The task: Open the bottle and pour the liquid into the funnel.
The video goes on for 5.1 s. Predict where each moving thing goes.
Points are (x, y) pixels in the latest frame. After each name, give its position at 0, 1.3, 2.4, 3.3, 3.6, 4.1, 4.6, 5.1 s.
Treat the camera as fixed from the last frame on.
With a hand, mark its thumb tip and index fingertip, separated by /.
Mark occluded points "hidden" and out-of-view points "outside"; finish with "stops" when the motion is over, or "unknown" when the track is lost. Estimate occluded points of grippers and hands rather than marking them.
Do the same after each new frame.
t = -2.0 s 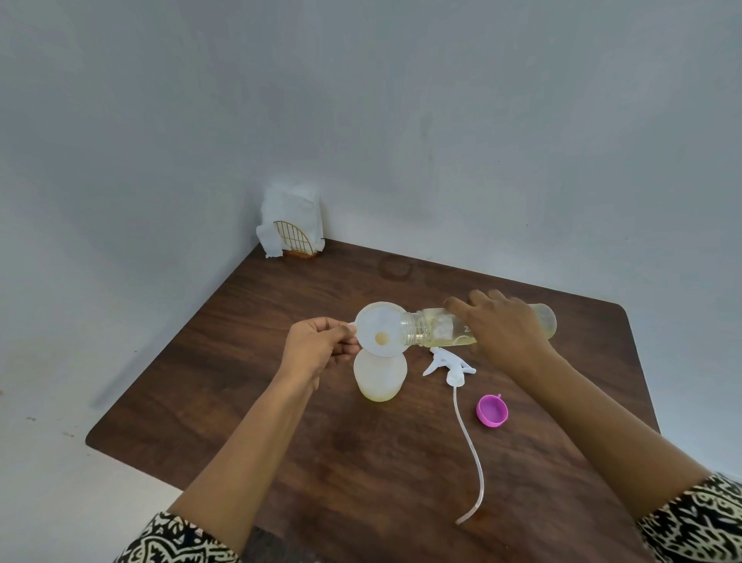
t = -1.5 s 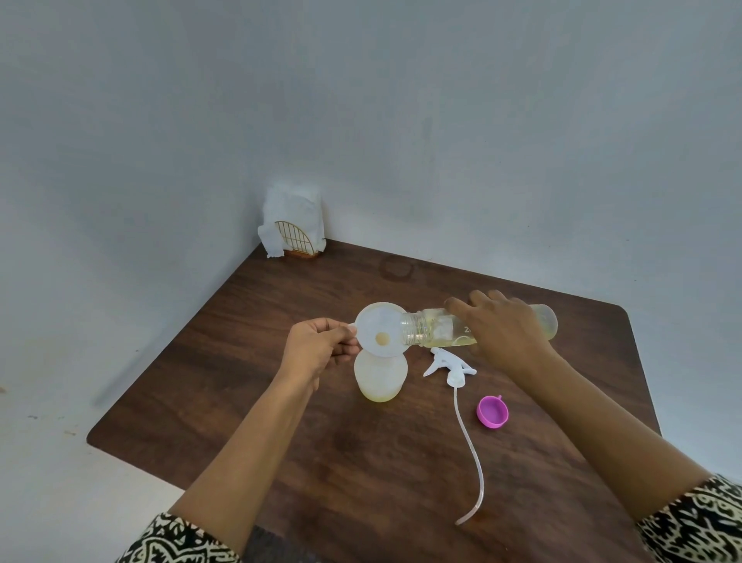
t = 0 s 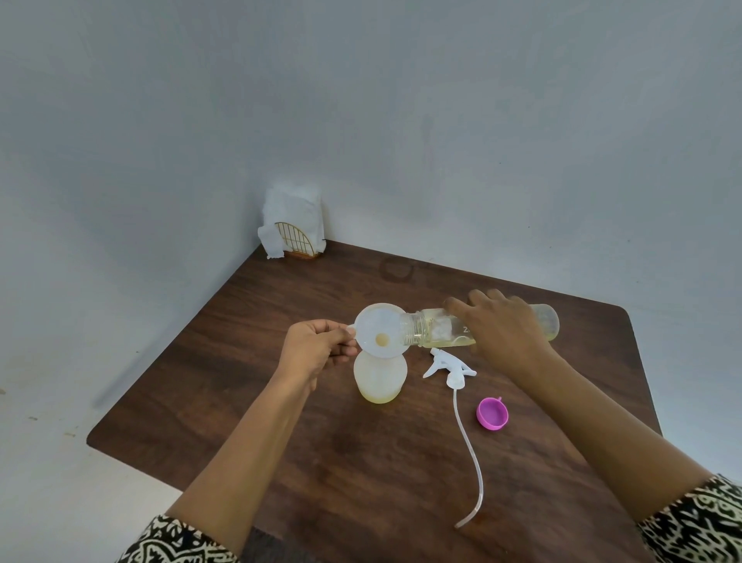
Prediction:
clear lettered bottle: (478, 326) (479, 325) (476, 340) (483, 334) (479, 339) (455, 363) (463, 345) (470, 320)
right hand: (471, 319)/(446, 292) (472, 318)/(445, 291) (466, 342)/(449, 305) (471, 332)/(447, 300) (468, 338)/(449, 305) (450, 378)/(455, 339) (442, 363)/(445, 307) (443, 333)/(454, 286)

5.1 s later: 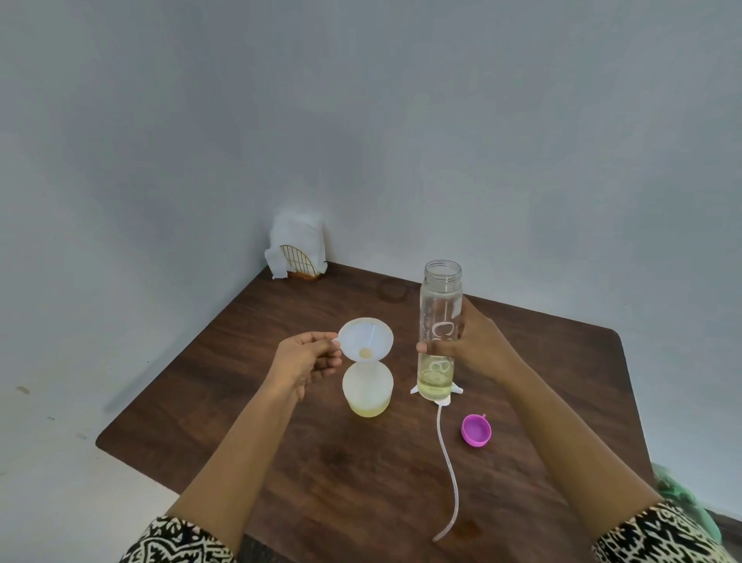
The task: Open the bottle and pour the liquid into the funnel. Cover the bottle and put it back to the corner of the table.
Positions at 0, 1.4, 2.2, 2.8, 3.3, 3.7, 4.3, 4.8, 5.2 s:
clear lettered bottle: (439, 333) (444, 331) (435, 367) (443, 339) (440, 301) (411, 355) (403, 410) (413, 411) (418, 398)
pink bottle cap: (475, 430) (475, 430) (475, 430) (475, 430) (475, 430) (475, 430) (469, 426) (467, 356) (435, 284)
left hand: (338, 343)/(339, 339) (337, 349)/(337, 344) (338, 349)/(338, 345) (336, 344)/(339, 344) (317, 317)/(299, 307) (438, 347)/(419, 317) (431, 404)/(412, 379) (441, 403)/(423, 380) (451, 379)/(429, 363)
right hand: (413, 345)/(427, 302) (442, 331)/(417, 308) (424, 382)/(432, 347) (422, 353)/(432, 315) (417, 318)/(437, 274) (394, 377)/(406, 326) (457, 440)/(470, 406) (456, 366)/(469, 350) (438, 269)/(417, 263)

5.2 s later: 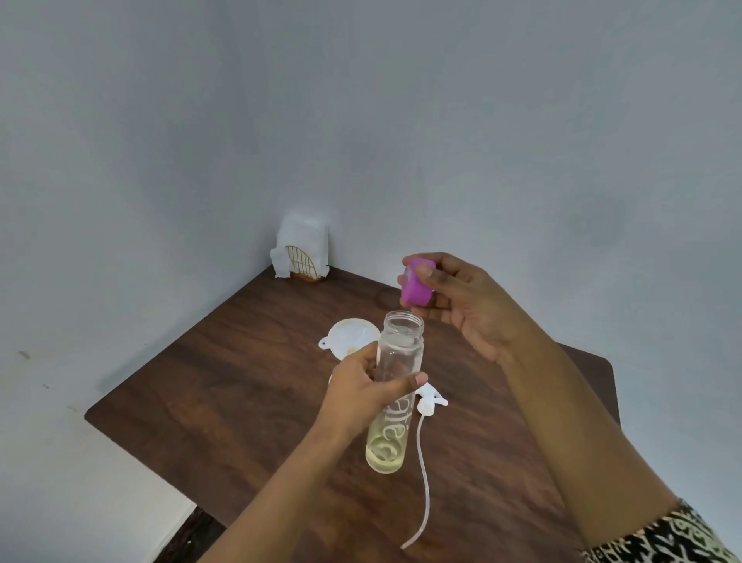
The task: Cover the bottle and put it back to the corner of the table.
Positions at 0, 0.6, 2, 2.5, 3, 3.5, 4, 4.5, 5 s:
clear lettered bottle: (394, 395) (388, 398) (275, 276) (262, 259) (269, 256) (280, 253) (289, 256) (295, 255) (333, 265)
pink bottle cap: (417, 282) (403, 296) (281, 205) (264, 194) (276, 195) (279, 189) (285, 193) (294, 203) (331, 224)
left hand: (427, 378)/(409, 362) (424, 369)/(406, 357) (308, 265)/(299, 253) (296, 243)/(284, 239) (301, 240)/(292, 233) (312, 241)/(302, 234) (322, 248)/(312, 239) (327, 244)/(316, 236) (352, 259)/(344, 247)
right hand: (420, 267)/(403, 262) (399, 303)/(404, 274) (307, 237)/(276, 207) (262, 215)/(277, 200) (268, 155)/(297, 180) (290, 214)/(277, 194) (273, 205)/(305, 209) (299, 193)/(309, 197) (331, 291)/(338, 276)

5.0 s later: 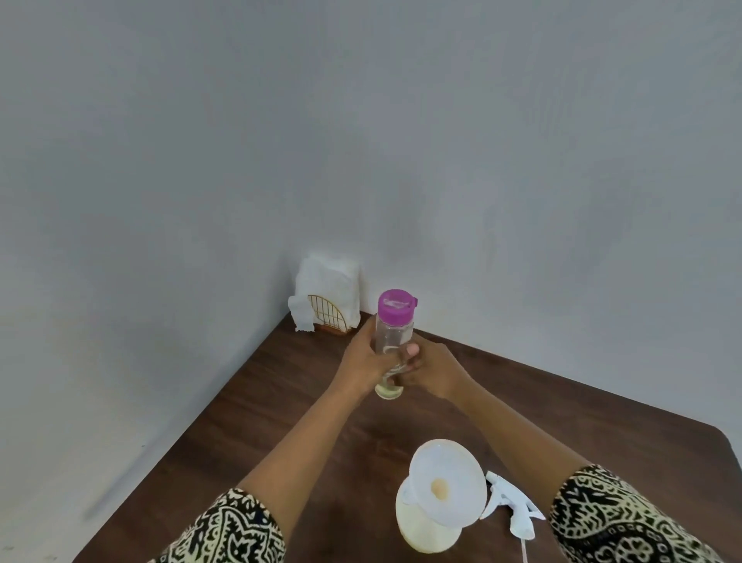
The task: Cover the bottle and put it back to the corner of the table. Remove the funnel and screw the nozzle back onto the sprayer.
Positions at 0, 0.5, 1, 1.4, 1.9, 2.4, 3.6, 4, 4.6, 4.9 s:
clear lettered bottle: (393, 352) (394, 319) (381, 299) stops
pink bottle cap: (397, 306) (399, 285) (383, 266) stops
white plastic funnel: (446, 483) (446, 483) (446, 483) (446, 483) (446, 483) (442, 475) (466, 413) (469, 357) (442, 348) (436, 351)
left hand: (423, 349)/(401, 319) (383, 424)/(357, 378) (381, 424)/(357, 378) (384, 425)/(358, 379) (365, 461)/(368, 445) (402, 485)/(406, 483) (419, 418)/(424, 412) (416, 357)/(423, 369) (420, 459)/(397, 395) (419, 460)/(398, 395)
right hand: (386, 379)/(390, 351) (386, 345)/(399, 326) (374, 320)/(389, 305) (393, 322)/(417, 301) (511, 440)/(503, 442) (485, 481)/(471, 467) (479, 437)/(461, 442) (485, 383)/(477, 380) (449, 332)/(453, 333) (439, 338)/(445, 333)

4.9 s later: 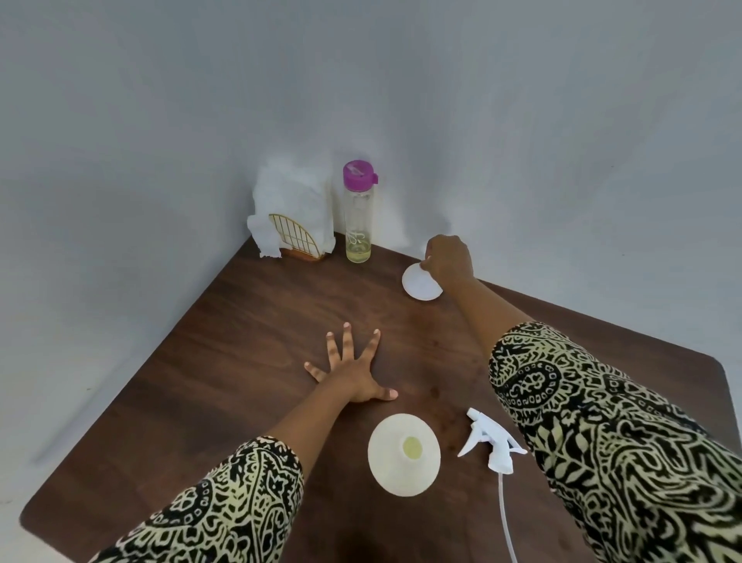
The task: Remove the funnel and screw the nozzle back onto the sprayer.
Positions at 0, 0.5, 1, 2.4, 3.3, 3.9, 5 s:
white spray nozzle with tube: (494, 439) (494, 439) (494, 439) (578, 298) (521, 260) (449, 415) (430, 428)
left hand: (398, 398)/(377, 329) (398, 396)/(378, 330) (410, 512)/(392, 417) (437, 502)/(405, 433) (432, 490)/(401, 426) (434, 491)/(403, 426) (438, 483)/(419, 445)
right hand: (426, 265)/(433, 260) (447, 267)/(459, 266) (520, 452)/(531, 487) (577, 323)/(572, 337) (499, 307)/(516, 284) (448, 480)/(441, 440) (401, 470)/(443, 459)

